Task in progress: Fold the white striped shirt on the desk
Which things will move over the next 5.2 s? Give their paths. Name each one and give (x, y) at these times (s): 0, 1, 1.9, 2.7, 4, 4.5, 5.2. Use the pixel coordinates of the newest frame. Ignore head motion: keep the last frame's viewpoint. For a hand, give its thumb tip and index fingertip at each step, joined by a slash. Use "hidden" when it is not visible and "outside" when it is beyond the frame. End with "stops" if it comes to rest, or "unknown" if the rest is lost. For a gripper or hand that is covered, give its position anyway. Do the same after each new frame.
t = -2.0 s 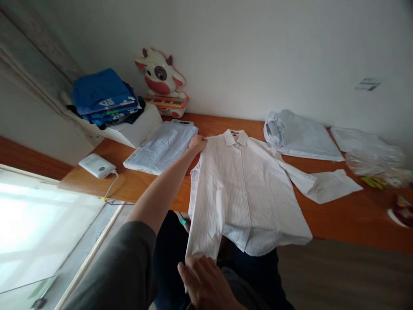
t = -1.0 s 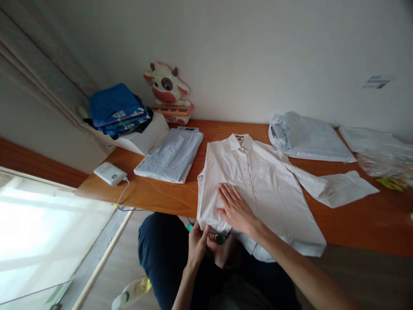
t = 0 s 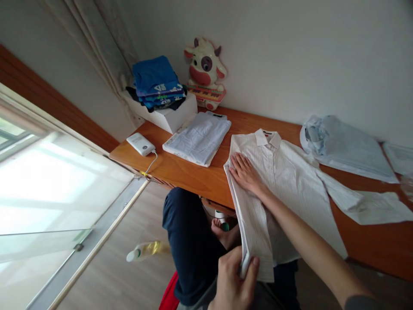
white striped shirt: (276, 191) (276, 199) (275, 198) (277, 199) stops
left hand: (256, 261)/(253, 273) (238, 258)/(240, 267) (244, 251)/(242, 255) (254, 249)/(255, 252) (261, 252)/(260, 255) (267, 253)/(261, 255) (268, 251)/(261, 255)

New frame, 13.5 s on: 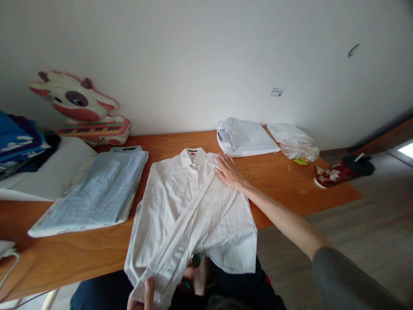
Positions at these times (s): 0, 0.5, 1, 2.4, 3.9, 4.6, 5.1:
white striped shirt: (195, 209) (196, 210) (196, 208) (196, 210) (198, 209) (199, 211) (210, 210)
right hand: (217, 171)/(215, 159) (219, 159)/(221, 166) (220, 163)/(218, 161) (254, 266)/(253, 273) (260, 266)/(254, 265) (264, 272)/(262, 272) (272, 259)/(272, 255)

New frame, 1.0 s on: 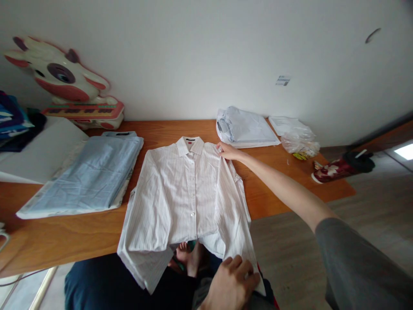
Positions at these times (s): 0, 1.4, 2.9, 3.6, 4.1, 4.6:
white striped shirt: (192, 196) (191, 199) (194, 197) (195, 200) (206, 200) (204, 204)
left hand: (258, 286)/(258, 278) (238, 196)/(235, 182) (241, 187)/(238, 171) (194, 253)/(199, 247) (169, 255)/(168, 255) outside/(148, 305)
right hand: (218, 154)/(216, 151) (245, 254)/(244, 259) (251, 253)/(246, 252) (254, 259)/(253, 258) (263, 247)/(263, 244) (270, 262)/(270, 254)

